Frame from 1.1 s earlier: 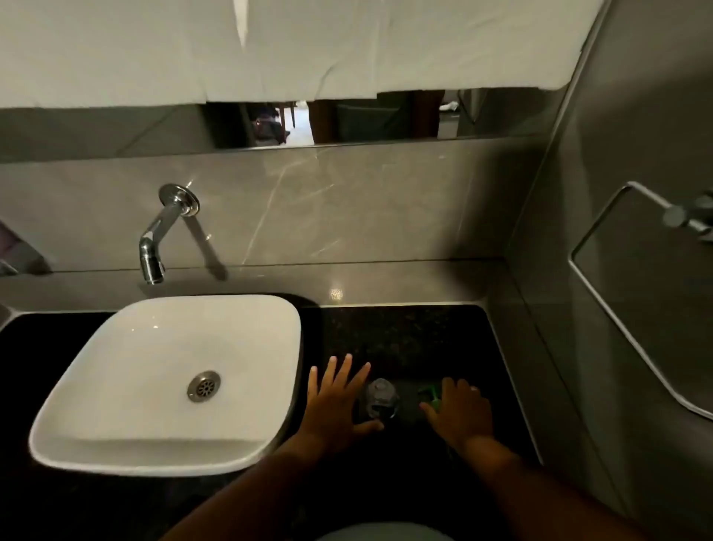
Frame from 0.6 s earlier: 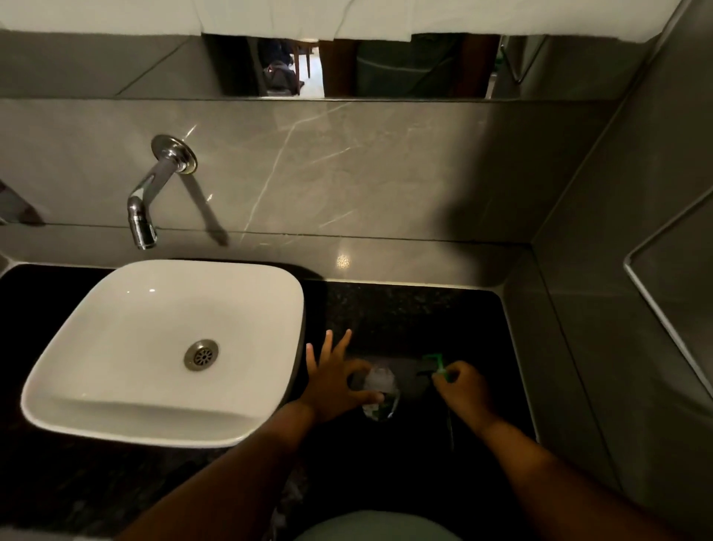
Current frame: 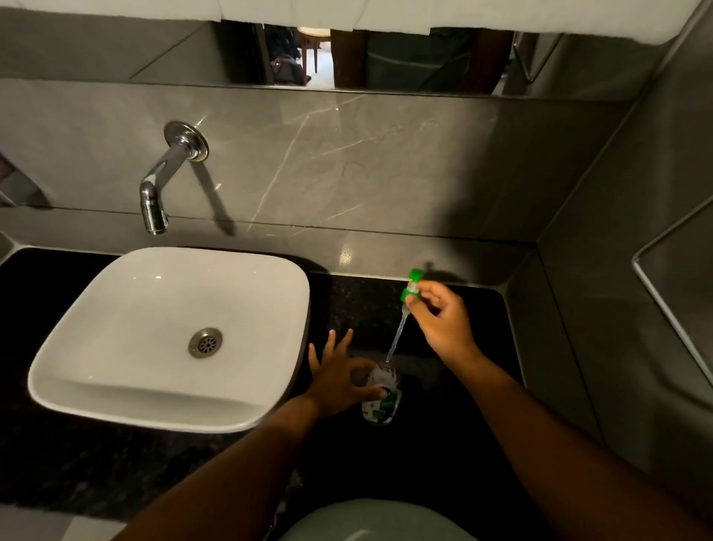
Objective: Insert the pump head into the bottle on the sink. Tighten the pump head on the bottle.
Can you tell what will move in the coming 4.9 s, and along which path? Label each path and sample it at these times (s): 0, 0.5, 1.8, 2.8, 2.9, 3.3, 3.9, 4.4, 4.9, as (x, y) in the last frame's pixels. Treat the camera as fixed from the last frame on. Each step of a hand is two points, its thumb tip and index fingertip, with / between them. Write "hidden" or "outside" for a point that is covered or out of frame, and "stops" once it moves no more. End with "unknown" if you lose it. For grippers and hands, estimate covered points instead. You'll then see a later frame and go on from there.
green pump head with tube: (411, 290) (398, 337) (398, 351) (394, 349) (399, 352) (395, 347) (395, 353) (395, 353) (405, 350)
clear soap bottle: (381, 395) (384, 396) (393, 394) (395, 392) (395, 395) (396, 393) (399, 394) (399, 401) (395, 401)
left hand: (386, 394)/(377, 367) (390, 397)/(381, 368) (399, 389)/(388, 366) (397, 385)/(385, 364) (398, 387)/(388, 365) (399, 385)/(387, 364) (394, 390)/(391, 364) (397, 394)/(391, 372) (400, 391)/(391, 370)
right hand: (407, 297)/(408, 286) (391, 351)/(397, 342) (378, 363)/(411, 324) (392, 358)/(408, 323) (383, 362)/(404, 327) (393, 360)/(404, 328) (389, 363)/(391, 327) (388, 365)/(389, 339) (393, 359)/(395, 349)

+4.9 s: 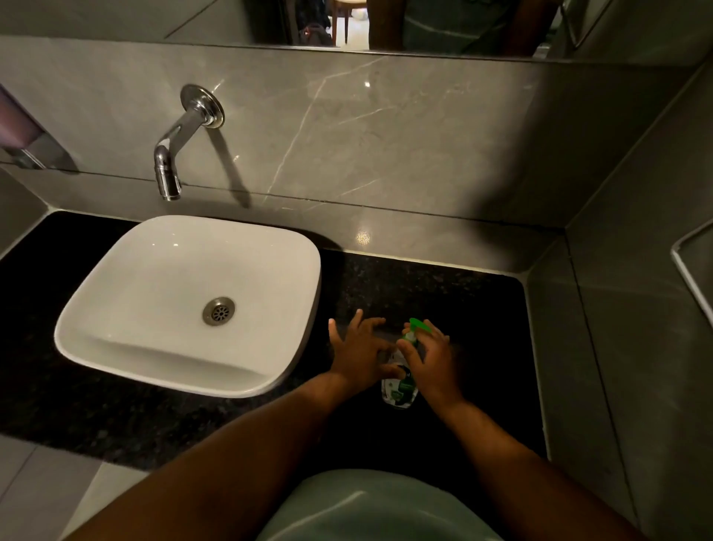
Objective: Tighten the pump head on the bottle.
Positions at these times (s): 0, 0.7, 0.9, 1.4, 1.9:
green pump head with tube: (413, 332) (416, 345) (410, 347) stops
clear soap bottle: (400, 382) (401, 380) (402, 367) stops
right hand: (400, 340)/(404, 330) (423, 348)/(438, 330) (431, 337)/(429, 337) (411, 350)/(423, 376) (406, 347)/(408, 362)

